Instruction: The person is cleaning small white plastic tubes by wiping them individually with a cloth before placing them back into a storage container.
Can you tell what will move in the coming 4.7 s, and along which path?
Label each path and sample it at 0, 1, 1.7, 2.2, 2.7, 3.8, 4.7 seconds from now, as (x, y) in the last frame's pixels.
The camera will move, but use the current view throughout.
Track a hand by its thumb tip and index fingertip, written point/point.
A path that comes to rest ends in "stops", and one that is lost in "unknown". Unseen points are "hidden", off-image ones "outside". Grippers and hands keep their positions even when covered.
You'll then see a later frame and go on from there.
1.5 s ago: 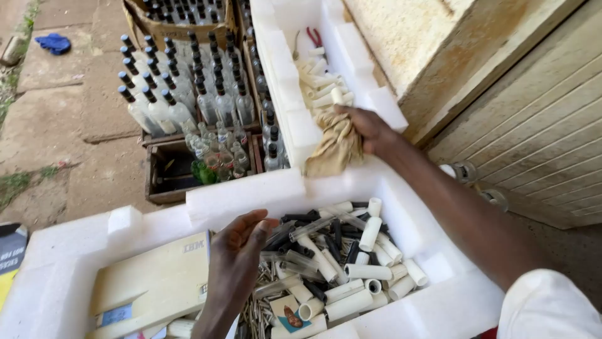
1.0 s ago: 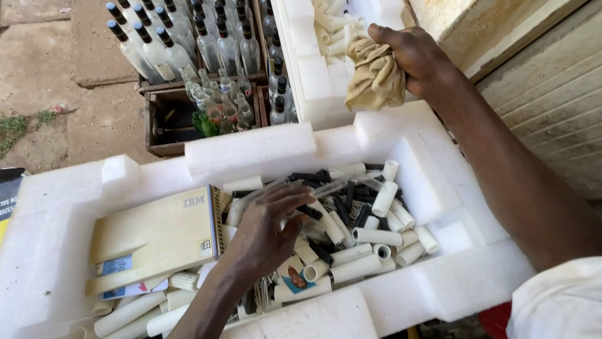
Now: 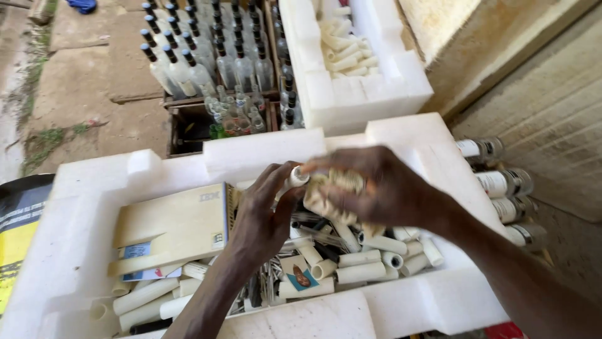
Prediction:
beige cloth rag: (337, 196) (351, 168) (348, 184) (341, 208) (280, 184) (270, 198) (264, 225)
ribbed white plastic tube: (293, 181) (325, 150) (318, 168) (299, 194) (262, 200) hidden (269, 183)
left hand: (304, 190)/(308, 170) (296, 196)/(298, 174) (304, 201)/(294, 162) (295, 190)/(304, 157) (264, 165)/(278, 167) (257, 159)/(272, 161) (264, 163)/(278, 159)
right hand: (319, 191)/(300, 172) (346, 123)/(348, 146) (330, 154)/(333, 172) (318, 185)/(302, 188) (275, 213)/(274, 156) (273, 230)/(270, 196) (258, 250)/(255, 235)

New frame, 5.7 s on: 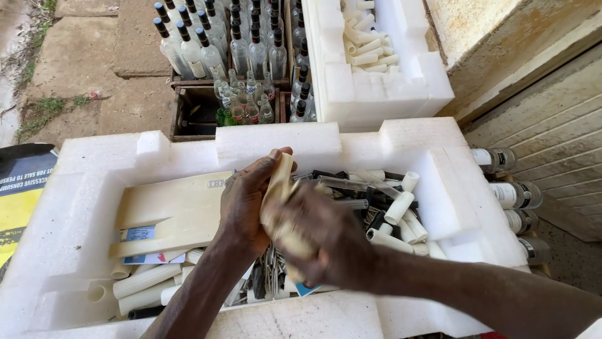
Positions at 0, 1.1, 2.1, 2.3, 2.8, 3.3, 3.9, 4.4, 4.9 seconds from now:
beige cloth rag: (287, 226) (313, 196) (304, 212) (301, 205) (291, 217) (282, 218) (316, 179) (330, 169) (309, 189)
ribbed white plastic tube: (280, 181) (281, 192) (282, 188) (277, 191) (275, 189) (274, 185) (281, 195) (280, 190) (279, 190)
right hand: (276, 242)/(267, 206) (298, 198)/(290, 171) (288, 210)/(280, 200) (284, 214)/(285, 196) (276, 226)/(277, 215) (280, 223)/(291, 229) (308, 166)/(302, 156) (323, 150)/(318, 138) (293, 184)/(289, 169)

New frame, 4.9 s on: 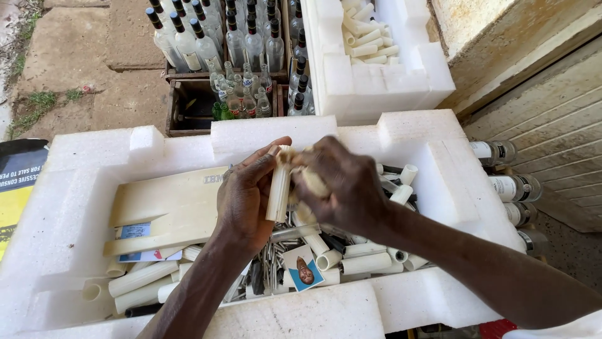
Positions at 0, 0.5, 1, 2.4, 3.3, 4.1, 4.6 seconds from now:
beige cloth rag: (310, 184) (338, 149) (313, 179) (313, 177) (283, 222) (316, 175) (336, 162)
right hand: (294, 179)/(290, 164) (332, 131)/(329, 120) (302, 172)/(297, 157) (297, 169)/(301, 152) (275, 233)/(266, 216) (303, 173)/(301, 161) (331, 142)/(326, 129)

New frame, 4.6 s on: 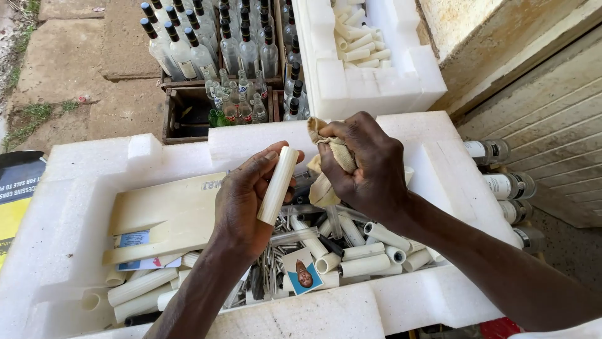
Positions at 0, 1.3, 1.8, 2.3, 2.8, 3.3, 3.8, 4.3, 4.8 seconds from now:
beige cloth rag: (329, 165) (277, 229) (305, 193) (283, 224) (314, 162) (307, 187) (320, 179) (301, 199) (315, 189)
left hand: (273, 159)/(284, 143) (279, 160)/(286, 147) (272, 164)/(285, 151) (276, 162)/(289, 150) (273, 161)/(288, 152) (275, 164)/(287, 156) (271, 154)/(288, 144) (274, 160)/(288, 145) (270, 147)/(296, 147)
right hand: (324, 145)/(319, 133) (267, 239)/(261, 229) (287, 195)/(291, 176) (274, 225)/(270, 214) (305, 157)/(306, 141) (295, 187)/(290, 163) (306, 167)/(306, 152) (281, 200)/(279, 178) (302, 182)/(301, 164)

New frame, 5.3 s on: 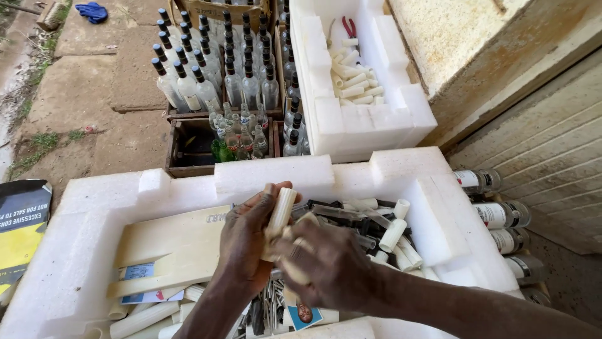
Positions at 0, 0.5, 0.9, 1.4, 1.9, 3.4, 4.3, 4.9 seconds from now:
beige cloth rag: (292, 254) (315, 226) (304, 235) (335, 198) (314, 212) (302, 240) (336, 233) (350, 233)
ribbed white plastic tube: (279, 217) (282, 228) (280, 227) (281, 223) (279, 226) (279, 223) (283, 223) (297, 211)
left hand: (272, 187)/(293, 186) (277, 190)/(296, 197) (279, 191)/(293, 187) (284, 197)/(293, 193) (282, 194)/(292, 186) (279, 188)/(292, 183) (280, 189)/(294, 185) (289, 203)/(297, 198)
right hand: (277, 266)/(273, 246) (302, 217)/(304, 196) (290, 235)/(285, 220) (334, 181)/(328, 168) (306, 211)/(300, 199) (289, 243)/(282, 227) (323, 192)/(318, 196) (329, 195)/(325, 193)

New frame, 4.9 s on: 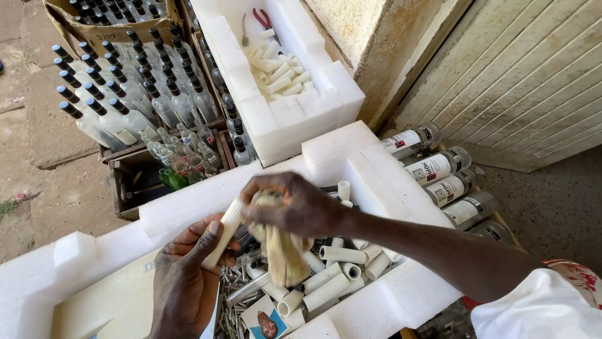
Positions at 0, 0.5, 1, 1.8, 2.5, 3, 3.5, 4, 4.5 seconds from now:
beige cloth rag: (279, 240) (306, 70) (336, 129) (384, 225) (303, 255) (214, 211) (208, 216) (234, 183) (209, 225)
ribbed white plastic tube: (224, 234) (286, 39) hidden hidden hidden hidden hidden hidden hidden
ribbed white plastic tube: (343, 191) (343, 191) (343, 191) (299, 217) (235, 255) (195, 237) (201, 242) (202, 245) (197, 246)
left hand: (217, 227)/(227, 218) (221, 225)/(228, 216) (221, 225)/(230, 218) (224, 228)/(231, 220) (196, 230)/(233, 207) (168, 220)/(192, 198) (151, 222)/(197, 201) (162, 221)/(204, 199) (188, 222)/(190, 203)
right hand: (246, 210)/(245, 208) (310, 36)/(318, 13) unknown

